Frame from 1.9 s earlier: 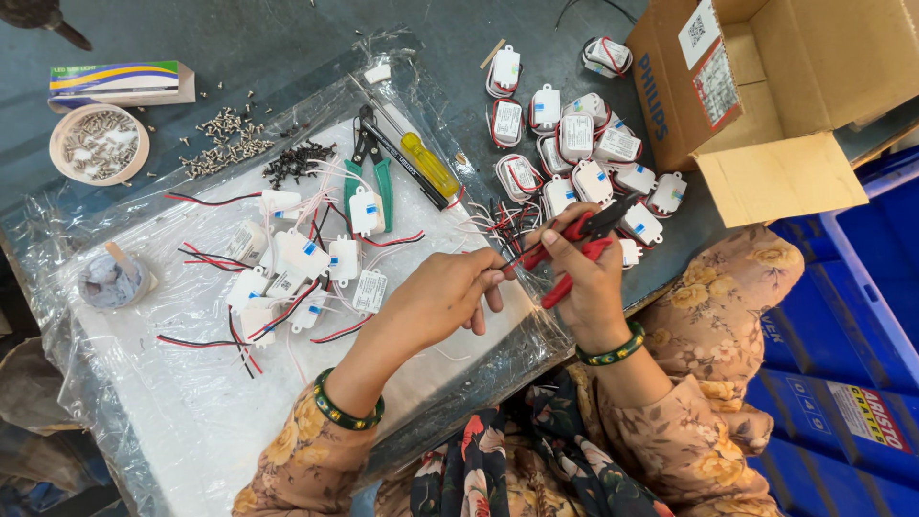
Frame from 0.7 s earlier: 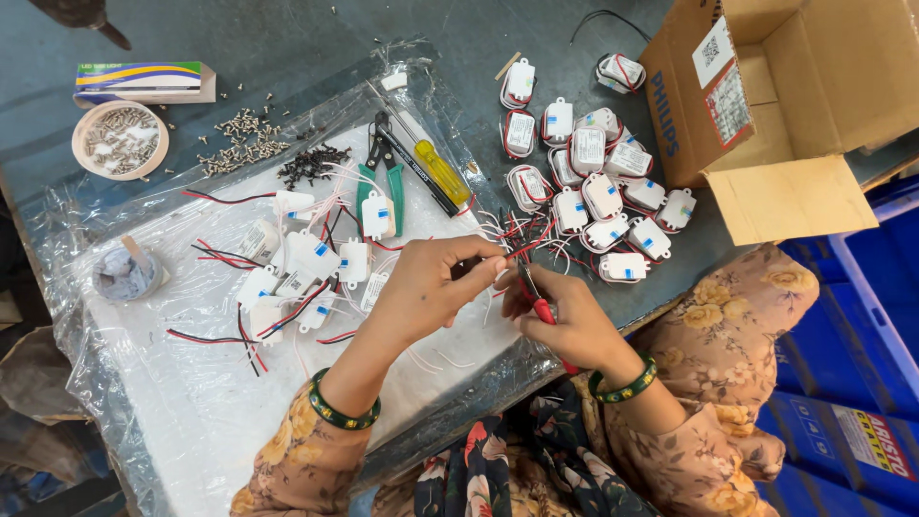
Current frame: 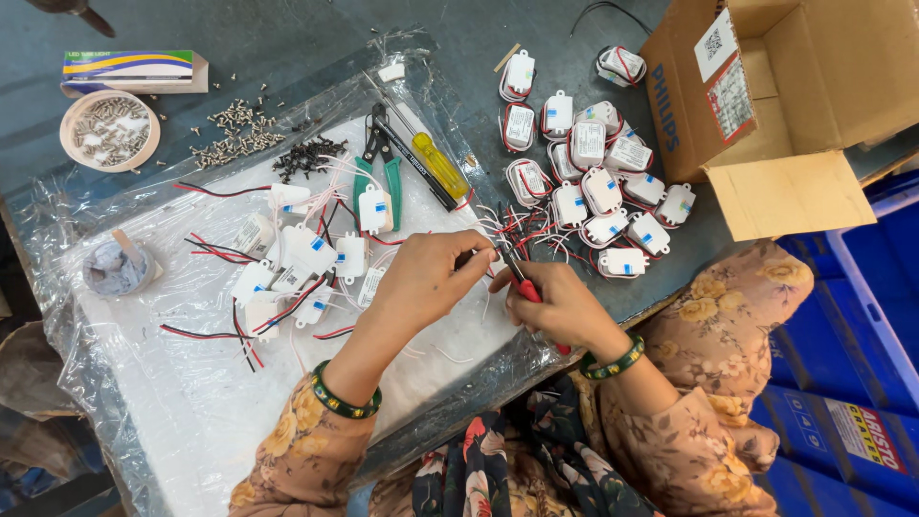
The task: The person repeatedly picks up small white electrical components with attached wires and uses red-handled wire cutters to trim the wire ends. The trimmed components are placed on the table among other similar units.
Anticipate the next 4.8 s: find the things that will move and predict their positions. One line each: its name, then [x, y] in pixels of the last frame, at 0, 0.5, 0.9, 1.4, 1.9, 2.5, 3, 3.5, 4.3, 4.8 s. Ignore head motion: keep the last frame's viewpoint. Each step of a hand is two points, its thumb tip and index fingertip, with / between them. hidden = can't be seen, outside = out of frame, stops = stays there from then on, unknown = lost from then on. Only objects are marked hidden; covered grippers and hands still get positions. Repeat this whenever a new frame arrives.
red-handled wire cutters: [528, 290] [551, 278] [560, 300] [586, 310] [541, 308] [636, 289] [575, 289] [672, 245] [564, 308] [546, 327]
white wired LED driver: hidden [427, 267] [418, 256] [387, 238] stops
white wired LED driver: [527, 181] [527, 181] [527, 181] [527, 181] [527, 181] [523, 194] [498, 286] [504, 248] [463, 336] hidden
left hand: [492, 253]/[491, 257] [413, 180]/[429, 175] [404, 189]/[425, 177] [308, 198]/[297, 163] [533, 206]/[529, 165] [529, 187]/[527, 177] [482, 262]/[492, 253] [370, 234]/[381, 233] [484, 295]/[491, 298] [504, 301]/[509, 307]
right hand: [516, 306]/[496, 293] [534, 289]/[510, 281] [537, 312]/[525, 291] [560, 315]/[560, 292] [509, 332]/[529, 280] [588, 270]/[608, 264] [531, 286]/[543, 273] [637, 236]/[662, 231] [535, 344]/[521, 312] [541, 347]/[519, 310]

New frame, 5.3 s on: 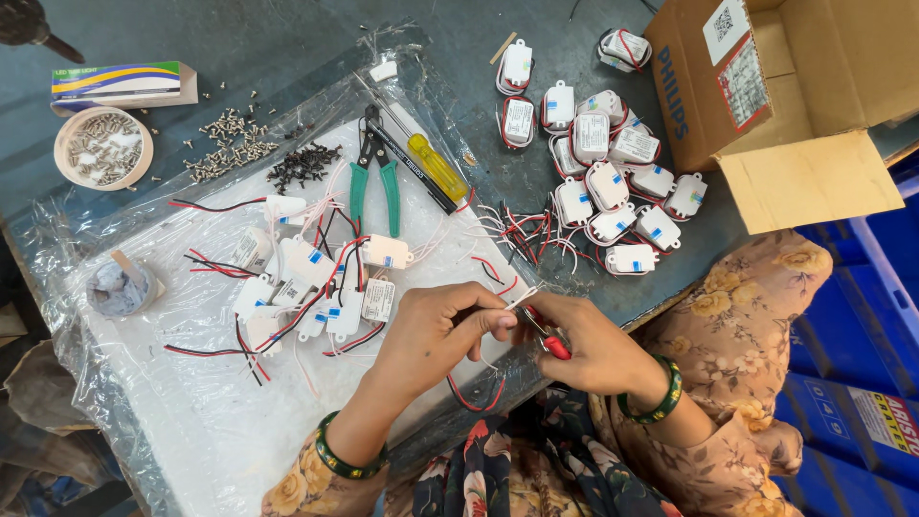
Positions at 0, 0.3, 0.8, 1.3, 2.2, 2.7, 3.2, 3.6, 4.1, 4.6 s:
red-handled wire cutters: [547, 336] [545, 331] [550, 322] [550, 321] [539, 327] [537, 324] [528, 287] [559, 319] [566, 311] [592, 273]
white wired LED driver: hidden hidden hidden hidden hidden hidden [425, 326] [460, 287] [459, 358] hidden
left hand: [508, 315]/[506, 323] [503, 309]/[506, 316] [469, 279]/[503, 290] [490, 300]/[500, 310] [486, 294]/[495, 302] [491, 298]/[490, 305] [450, 249]/[456, 256] [403, 220]/[421, 222] [351, 364]/[343, 339] [536, 342]/[541, 346]
right hand: [543, 356]/[519, 325] [530, 352]/[524, 334] [535, 349]/[524, 340] [535, 346]/[526, 335] [528, 348]/[523, 335] [526, 351]/[517, 344] [511, 311]/[509, 314] [522, 326]/[522, 323] [533, 321]/[527, 316] [561, 274]/[550, 268]

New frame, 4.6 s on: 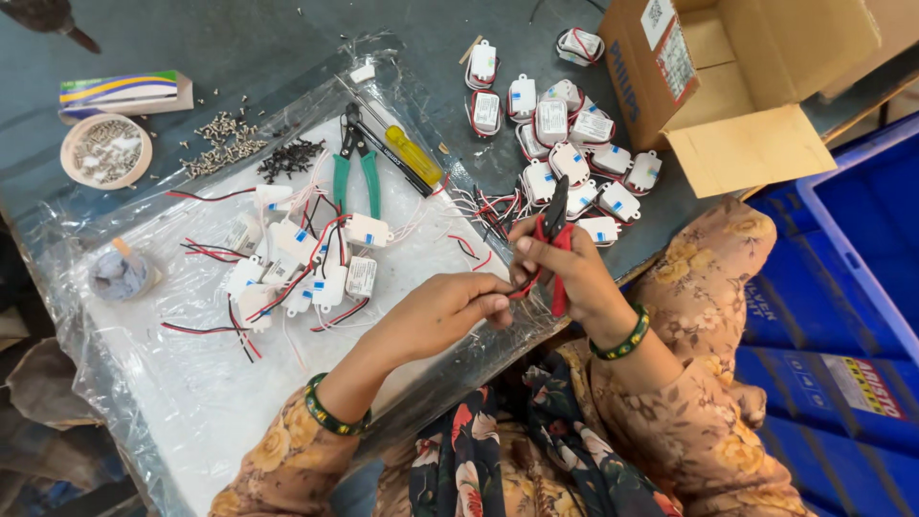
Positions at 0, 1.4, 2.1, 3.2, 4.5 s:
red-handled wire cutters: [553, 240] [519, 284] [616, 248] [657, 246] [663, 251]
white wired LED driver: hidden hidden [266, 311] [310, 234] [310, 234]
left hand: [502, 301]/[509, 309] [479, 253]/[483, 262] [258, 204]/[270, 204] [446, 260]/[434, 218] [484, 270]/[508, 264]
right hand: [524, 242]/[515, 239] [508, 299]/[504, 295] [594, 259]/[573, 237] [639, 248]/[623, 218] [639, 258]/[625, 223]

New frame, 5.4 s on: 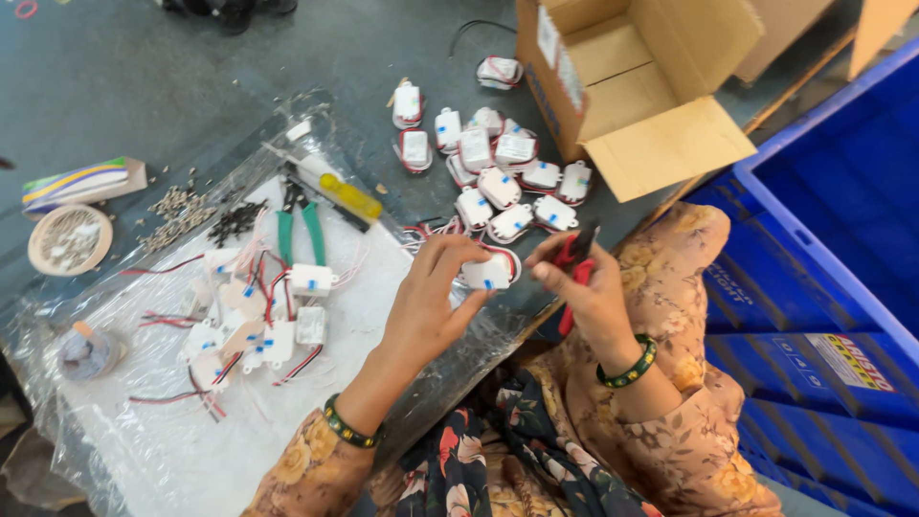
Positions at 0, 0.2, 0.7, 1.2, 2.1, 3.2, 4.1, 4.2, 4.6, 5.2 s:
red-handled wire cutters: [577, 266] [533, 273] [481, 281] [544, 243] [445, 368] [461, 336] [457, 307] [456, 296] [478, 292] [492, 302]
white wired LED driver: [488, 270] [466, 288] [423, 290] [421, 260] [338, 356] hidden hidden hidden [329, 324] [351, 318]
left hand: [487, 293]/[479, 258] [461, 304]/[457, 272] [434, 307]/[420, 272] [391, 275]/[389, 266] [351, 283]/[363, 290] [399, 302]/[398, 299] [402, 284]/[396, 284] [394, 274]/[391, 274] [296, 268]/[281, 247] [400, 359]/[395, 347]
right hand: [541, 268]/[545, 254] [494, 287]/[501, 269] [440, 300]/[447, 289] [507, 241]/[524, 228] [434, 386]/[421, 374] [455, 363]/[432, 343] [447, 328]/[444, 332] [442, 320]/[440, 324] [459, 310]/[449, 307] [481, 323]/[461, 312]

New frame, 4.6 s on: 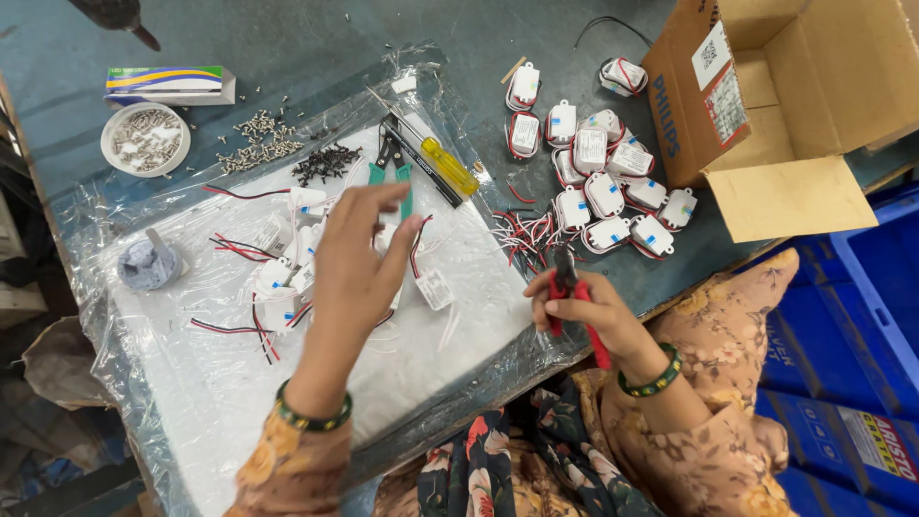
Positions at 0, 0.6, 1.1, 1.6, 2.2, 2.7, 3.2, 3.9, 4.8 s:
red-handled wire cutters: [572, 292] [583, 306] [560, 320] [550, 311] [549, 309] [556, 291] [587, 327] [592, 314] [760, 303]
white wired LED driver: [434, 290] [451, 288] hidden hidden hidden hidden [402, 250] [353, 256] [353, 256]
left hand: [414, 222]/[403, 196] [488, 343]/[485, 328] [503, 272]/[511, 270] [503, 272]/[509, 276] [510, 284]/[511, 290] [500, 265]/[502, 266] [317, 210]/[335, 211] [290, 227]/[269, 217] [654, 266]/[665, 235]
right hand: [550, 306]/[532, 298] [568, 324]/[543, 306] [548, 345]/[526, 323] [543, 338]/[522, 318] [535, 329]/[527, 317] [536, 303]/[528, 303] [558, 345]/[557, 306] [561, 321]/[555, 290] [744, 283]/[744, 278]

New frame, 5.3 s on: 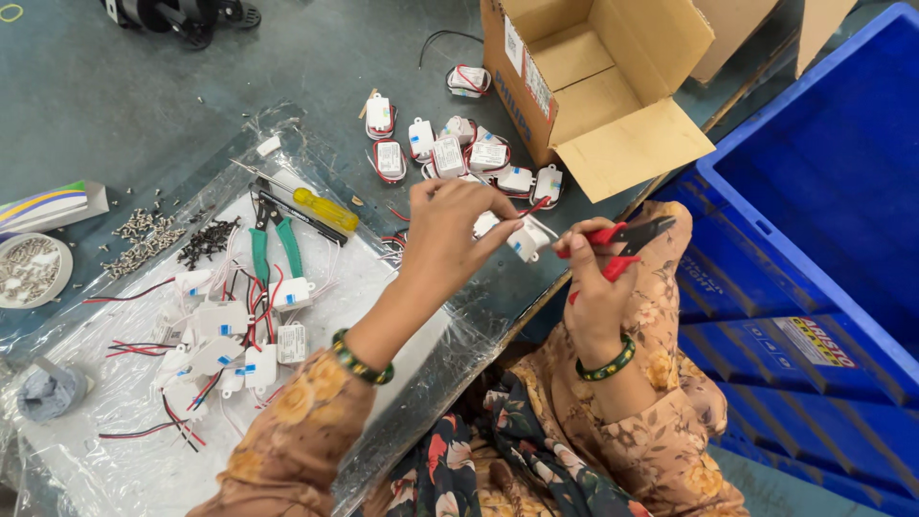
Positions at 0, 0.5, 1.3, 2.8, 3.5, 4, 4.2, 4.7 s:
red-handled wire cutters: [615, 248] [542, 253] [579, 262] [476, 291] [465, 288] [488, 264] [477, 265] [469, 326]
white wired LED driver: [527, 238] [476, 274] [401, 260] hidden hidden [366, 321] [363, 321] [389, 342]
left hand: [520, 228]/[504, 220] [464, 250]/[458, 244] [219, 265]/[220, 268] [411, 262]/[422, 265] [413, 268]/[420, 271] [357, 262]/[351, 243] [343, 341]/[348, 335] [368, 320]/[384, 303]
right hand: [576, 236]/[584, 227] [500, 263]/[505, 245] [535, 274]/[546, 263] [475, 307]/[470, 272] [452, 295]/[464, 284] [466, 276]/[472, 280] [456, 286]/[458, 279] [443, 341]/[445, 333]

